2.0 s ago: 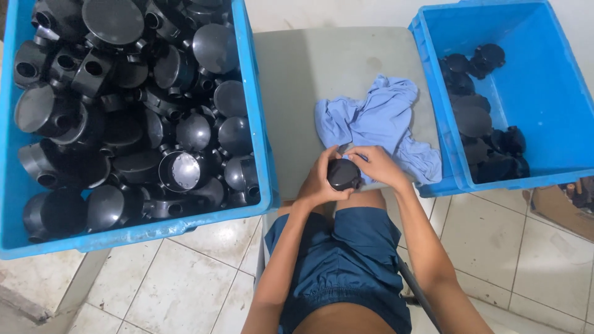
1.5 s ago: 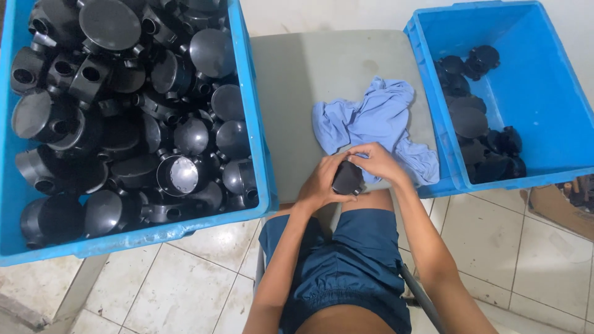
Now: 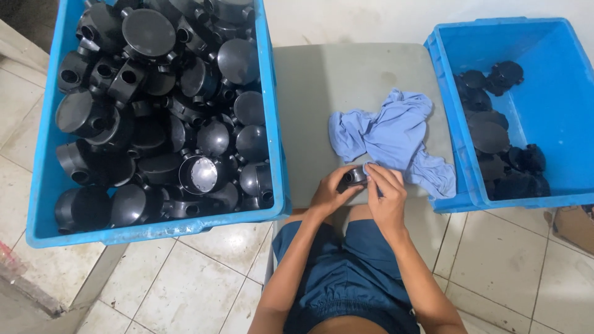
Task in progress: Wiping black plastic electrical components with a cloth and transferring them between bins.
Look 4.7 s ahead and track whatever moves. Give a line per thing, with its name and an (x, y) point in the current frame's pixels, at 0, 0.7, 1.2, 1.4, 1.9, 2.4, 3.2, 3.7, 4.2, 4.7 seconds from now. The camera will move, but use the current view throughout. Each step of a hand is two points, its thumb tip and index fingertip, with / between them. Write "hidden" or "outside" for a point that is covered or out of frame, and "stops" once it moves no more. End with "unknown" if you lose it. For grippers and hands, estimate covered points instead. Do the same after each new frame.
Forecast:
black round plastic junction box: (352, 179) (353, 176) (353, 174) (354, 173) (352, 171) (351, 169) (334, 163) (340, 164) (344, 169) (344, 169)
left hand: (362, 190)/(357, 166) (359, 185)/(353, 163) (360, 185)/(357, 162) (360, 183)/(355, 160) (360, 181)/(355, 158) (357, 178)/(352, 155) (337, 162)/(320, 153) (337, 162)/(326, 165) (344, 166)/(335, 162) (346, 168)/(335, 160)
right hand: (372, 174)/(366, 165) (375, 177)/(371, 162) (375, 171)/(365, 155) (376, 176)/(372, 158) (372, 169)/(365, 149) (366, 176)/(368, 156) (332, 199)/(337, 172) (355, 182)/(354, 164) (343, 185)/(360, 156) (343, 195)/(355, 163)

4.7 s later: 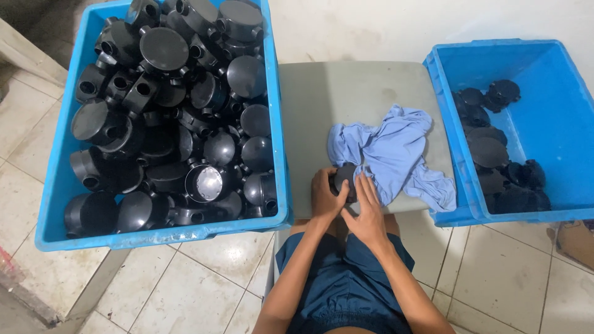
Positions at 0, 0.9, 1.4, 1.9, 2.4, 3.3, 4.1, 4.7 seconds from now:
right hand: (343, 208)/(356, 176) (342, 201)/(353, 165) (351, 202)/(367, 172) (347, 203)/(363, 173) (350, 194)/(365, 174) (363, 188)/(371, 170) (345, 199)/(366, 170) (346, 201)/(364, 172)

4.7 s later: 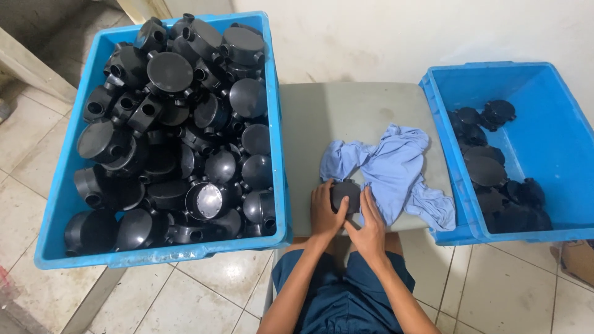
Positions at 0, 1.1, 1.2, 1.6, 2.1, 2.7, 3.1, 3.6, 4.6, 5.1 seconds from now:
left hand: (346, 197)/(334, 183) (353, 202)/(335, 185) (352, 201)/(335, 184) (356, 204)/(333, 179) (353, 201)/(335, 187) (338, 194)/(333, 187) (342, 196)/(336, 184) (344, 205)/(335, 193) (352, 202)/(335, 183) (351, 202)/(336, 185)
right hand: (346, 220)/(363, 190) (348, 214)/(367, 185) (349, 215)/(367, 185) (356, 211)/(371, 187) (361, 206)/(366, 192) (352, 214)/(367, 188) (350, 216)/(366, 186) (353, 214)/(365, 189) (354, 212)/(363, 199) (363, 206)/(371, 192)

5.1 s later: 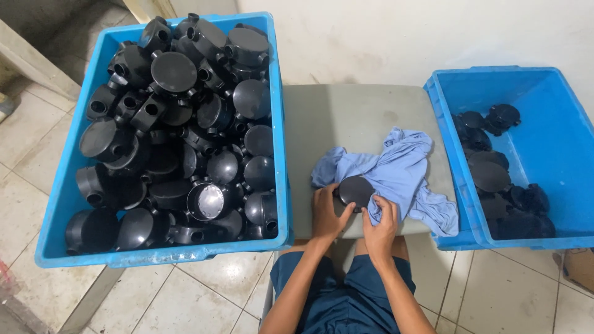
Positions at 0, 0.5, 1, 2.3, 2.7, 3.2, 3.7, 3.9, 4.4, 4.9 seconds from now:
left hand: (353, 205)/(338, 187) (342, 199)/(339, 199) (345, 199)/(342, 182) (344, 197)/(344, 181) (348, 222)/(345, 183) (351, 218)/(343, 184) (351, 215)/(341, 182) (354, 219)/(345, 186) (354, 215)/(337, 180) (354, 220)/(339, 182)
right hand: (366, 209)/(374, 195) (349, 217)/(372, 190) (349, 220)/(368, 192) (352, 216)/(353, 199) (349, 225)/(361, 194) (345, 221)/(349, 189) (341, 215)/(366, 176) (347, 214)/(365, 181) (364, 192)/(362, 184) (354, 207)/(350, 201)

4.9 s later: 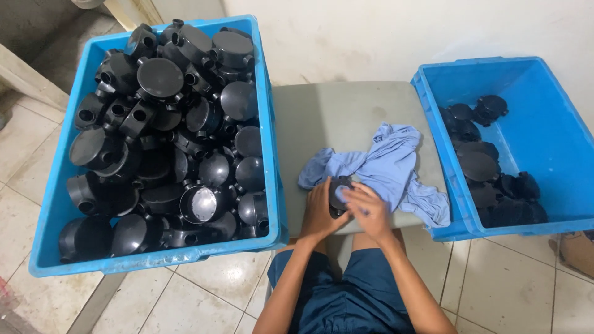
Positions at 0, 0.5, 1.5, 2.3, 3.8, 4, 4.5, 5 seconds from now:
left hand: (347, 215)/(330, 179) (346, 215)/(328, 176) (348, 215)/(317, 175) (349, 214)/(312, 173) stops
right hand: (347, 202)/(342, 197) (341, 202)/(347, 180) (322, 237)/(326, 204) (320, 237)/(323, 202) (325, 215)/(330, 185) (326, 236)/(325, 208) (321, 224)/(325, 192) (332, 233)/(347, 198)

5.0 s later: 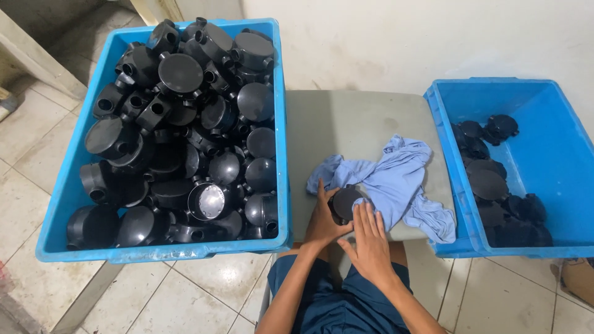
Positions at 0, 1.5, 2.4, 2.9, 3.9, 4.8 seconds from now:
left hand: (356, 220)/(319, 179) (354, 225)/(324, 178) (354, 226)/(324, 179) (355, 227)/(325, 182) (352, 229)/(345, 189) (338, 206)/(340, 184)
right hand: (337, 240)/(355, 206) (339, 225)/(354, 194) (334, 200)/(343, 187) (338, 193)/(340, 192) (372, 179)/(365, 181) (355, 204)/(350, 194)

